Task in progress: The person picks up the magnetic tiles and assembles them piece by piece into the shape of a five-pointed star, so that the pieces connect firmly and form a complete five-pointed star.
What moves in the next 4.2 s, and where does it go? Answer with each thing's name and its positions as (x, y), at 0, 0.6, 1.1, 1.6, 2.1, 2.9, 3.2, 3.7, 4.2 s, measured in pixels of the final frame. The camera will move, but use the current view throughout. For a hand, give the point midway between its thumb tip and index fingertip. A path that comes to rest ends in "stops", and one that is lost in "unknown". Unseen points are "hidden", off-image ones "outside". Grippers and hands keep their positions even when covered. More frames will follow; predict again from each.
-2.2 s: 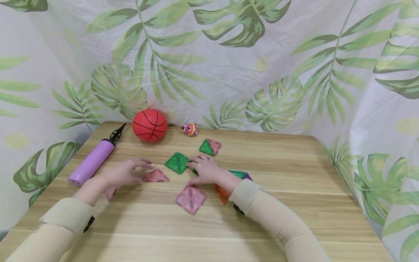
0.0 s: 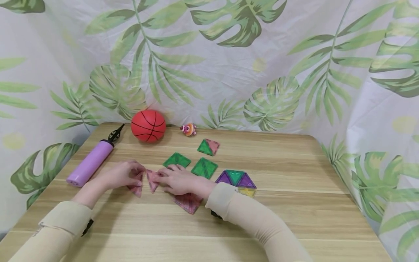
left hand: (138, 176) (140, 172) (155, 157) (198, 159) (219, 174) (220, 173) (219, 169) (220, 167) (225, 179)
right hand: (151, 183) (150, 186) (182, 175) (222, 161) (235, 175) (235, 176) (236, 172) (237, 170) (236, 175)

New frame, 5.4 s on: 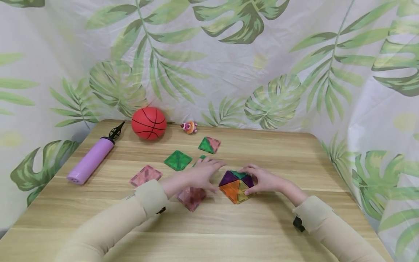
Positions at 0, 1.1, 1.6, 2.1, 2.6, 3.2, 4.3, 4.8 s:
multicolored five-triangle magnetic tile base: (236, 186) (234, 191) stops
pink magnetic tile pair: (192, 198) (193, 192) (209, 174) (230, 161) (236, 166) (234, 171) (235, 174) (240, 178)
left hand: (215, 177) (186, 183) (203, 162) (216, 152) (222, 159) (221, 165) (199, 164) (196, 163)
right hand: (233, 182) (226, 180) (216, 169) (230, 162) (236, 166) (232, 170) (227, 183) (226, 187)

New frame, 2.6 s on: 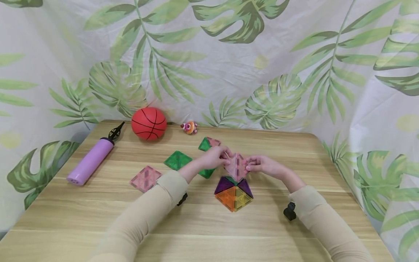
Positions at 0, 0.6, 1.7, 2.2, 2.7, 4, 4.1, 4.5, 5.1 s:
multicolored five-triangle magnetic tile base: (234, 193) (234, 193) (233, 192) (231, 193) (225, 192) stops
pink magnetic tile pair: (236, 167) (235, 171) (236, 175) (240, 179) (236, 182) (243, 184) stops
green magnetic tile pair: (206, 172) (206, 172) (206, 167) (202, 167) (200, 166) (226, 166) (226, 166) (225, 169) (225, 172)
left hand: (223, 160) (222, 166) (199, 164) (196, 163) (194, 157) (214, 157) (214, 158) (214, 161) (205, 155)
right hand: (236, 167) (232, 170) (227, 184) (226, 187) (220, 188) (228, 164) (228, 165) (226, 170) (225, 165)

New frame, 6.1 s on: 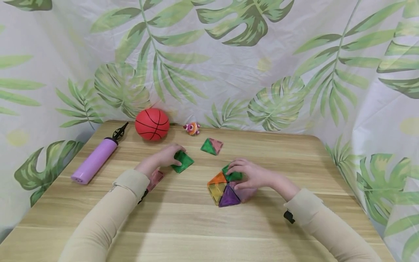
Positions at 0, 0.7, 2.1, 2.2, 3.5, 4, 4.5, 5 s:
multicolored five-triangle magnetic tile base: (224, 191) (221, 189) (218, 187) (218, 187) (218, 187) (217, 188) (220, 186) (223, 177)
pink magnetic tile pair: (244, 192) (239, 200) (234, 198) (234, 198) (234, 198) (234, 198) (234, 198) (228, 194)
green magnetic tile pair: (232, 174) (236, 181) (241, 182) (241, 182) (241, 182) (238, 181) (241, 181) (245, 189)
green magnetic tile pair: (183, 162) (183, 162) (219, 158) (222, 157) (224, 168) (223, 166) (229, 164) (242, 176)
green and pink magnetic tile pair: (212, 146) (212, 146) (212, 146) (212, 146) (213, 146) (213, 148) (206, 151) (199, 157)
left hand: (177, 157) (176, 158) (212, 146) (212, 147) (206, 146) (206, 146) (198, 150) (191, 154)
right hand: (223, 181) (221, 184) (221, 154) (224, 154) (223, 173) (220, 183) (224, 179) (226, 178)

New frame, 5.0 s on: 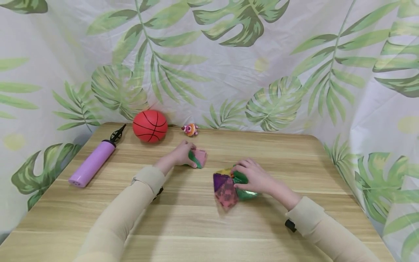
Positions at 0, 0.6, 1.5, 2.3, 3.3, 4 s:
pink magnetic tile pair: (227, 195) (216, 193) stops
green magnetic tile pair: (244, 190) (237, 196) stops
green and pink magnetic tile pair: (198, 158) (195, 160) (223, 160) (228, 165) stops
left hand: (189, 156) (188, 151) (215, 149) (215, 158) (187, 159) (146, 175)
right hand: (225, 179) (220, 181) (223, 156) (227, 162) (224, 175) (223, 179)

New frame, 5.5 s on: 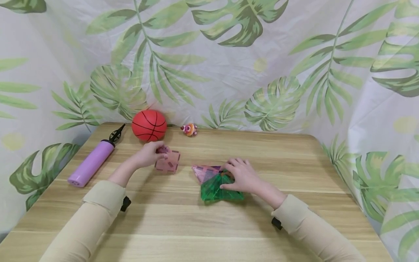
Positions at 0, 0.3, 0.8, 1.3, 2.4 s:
pink triangular magnetic tile: (163, 163) (183, 151) (210, 154) (217, 155) (214, 161)
pink triangular magnetic tile: (172, 159) (192, 147) (220, 152) (228, 155) (223, 161)
left hand: (162, 153) (182, 139) (211, 139) (209, 147) (199, 158)
right hand: (213, 178) (211, 159) (216, 147) (222, 150) (228, 158)

